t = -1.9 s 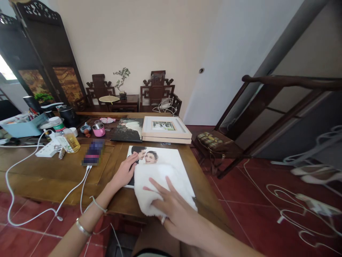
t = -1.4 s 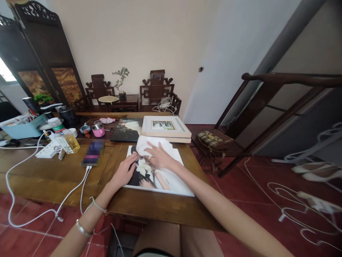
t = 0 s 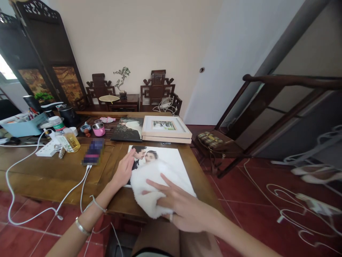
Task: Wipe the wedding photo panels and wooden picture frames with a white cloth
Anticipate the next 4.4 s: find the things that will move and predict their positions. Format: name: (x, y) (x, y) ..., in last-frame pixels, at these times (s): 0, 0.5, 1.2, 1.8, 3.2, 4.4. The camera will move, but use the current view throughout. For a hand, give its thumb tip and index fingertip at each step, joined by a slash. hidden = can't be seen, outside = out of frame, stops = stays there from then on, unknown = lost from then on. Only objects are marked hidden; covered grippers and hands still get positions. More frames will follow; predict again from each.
white cloth: (156, 187) (157, 154) (175, 156) (179, 177) (173, 157) (168, 192)
left hand: (134, 158)/(137, 150) (138, 163)/(143, 158) stops
right hand: (171, 211)/(154, 213) (147, 155)/(142, 157) (170, 154)/(166, 151) (180, 192)/(172, 190) (166, 161)/(161, 159) (175, 218)/(157, 215)

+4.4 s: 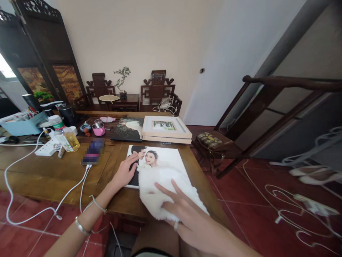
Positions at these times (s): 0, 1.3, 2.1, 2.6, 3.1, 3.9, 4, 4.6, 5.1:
white cloth: (168, 192) (171, 157) (170, 165) (145, 149) (172, 154) (177, 161) (176, 156) (180, 186) (170, 152)
right hand: (175, 218)/(157, 215) (165, 164)/(157, 161) (166, 172)/(160, 168) (137, 147)/(134, 147) (165, 151)/(163, 148) (172, 163)/(169, 159) (170, 156)/(167, 152) (181, 207)/(174, 203) (163, 154)/(160, 151)

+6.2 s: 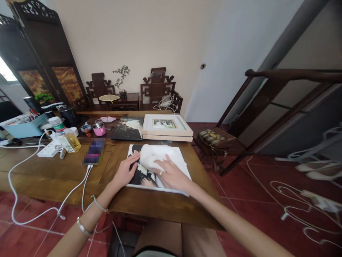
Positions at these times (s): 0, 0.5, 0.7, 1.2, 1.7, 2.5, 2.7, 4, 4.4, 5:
white cloth: (161, 162) (168, 165) (166, 150) (163, 185) (171, 153) (169, 161) (155, 150) (181, 171) (174, 152) (180, 177)
right hand: (156, 169)/(149, 168) (162, 171)/(158, 167) (157, 150)/(153, 150) (161, 204)/(151, 200) (161, 156)/(156, 154) (161, 164)/(157, 161) (144, 148)/(140, 148) (177, 178)/(172, 171) (167, 153)/(165, 149) (178, 186)/(174, 180)

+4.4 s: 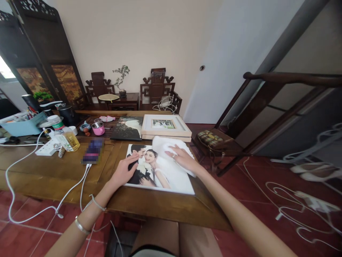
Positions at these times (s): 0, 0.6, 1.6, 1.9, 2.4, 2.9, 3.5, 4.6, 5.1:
white cloth: (172, 152) (178, 176) (174, 174) (168, 149) (170, 190) (162, 148) (161, 176) (164, 179) (150, 165)
left hand: (138, 164)/(142, 156) (137, 164)/(142, 157) (137, 164)/(142, 157) (138, 164)/(143, 157) (138, 164)/(142, 156) (138, 164)/(143, 156) (138, 164)/(142, 157) (137, 162)/(142, 157) (129, 156)/(132, 146)
right hand: (165, 152)/(163, 149) (175, 185)/(171, 179) (170, 185)/(165, 180) (159, 150)/(156, 149) (171, 214)/(163, 212) (154, 149)/(150, 148) (160, 193)/(151, 189) (166, 194)/(156, 190) (144, 179)/(137, 180)

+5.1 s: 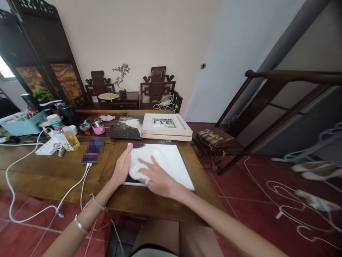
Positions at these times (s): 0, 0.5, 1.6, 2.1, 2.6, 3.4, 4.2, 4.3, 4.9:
white cloth: (151, 165) (170, 163) (180, 162) (179, 163) (178, 162) (177, 159) (171, 161) (172, 169) (165, 148)
left hand: (130, 155)/(133, 146) (138, 162)/(143, 156) stops
right hand: (144, 179)/(137, 180) (165, 162)/(160, 161) (176, 168)/(172, 163) (176, 166)/(171, 161) unknown

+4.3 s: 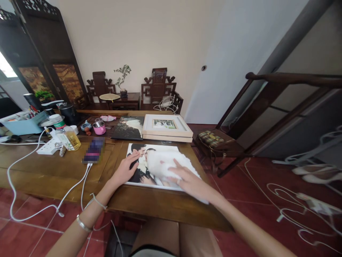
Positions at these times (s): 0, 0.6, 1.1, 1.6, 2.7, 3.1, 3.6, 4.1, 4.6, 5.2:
white cloth: (172, 170) (166, 149) (163, 182) (162, 151) (150, 170) (165, 163) (150, 151) (180, 159) (178, 175) (175, 163)
left hand: (139, 163)/(144, 155) (139, 163)/(144, 155) (138, 162)/(143, 155) (137, 162)/(143, 155) (132, 155)/(136, 147) (138, 162)/(143, 156) stops
right hand: (167, 178)/(162, 173) (158, 148)/(154, 148) (164, 203)/(155, 198) (154, 154)/(148, 154) (147, 185)/(140, 187) (160, 169)/(156, 168) (144, 149)/(141, 151) (176, 162)/(172, 159) (174, 182)/(169, 175) (170, 169)/(166, 165)

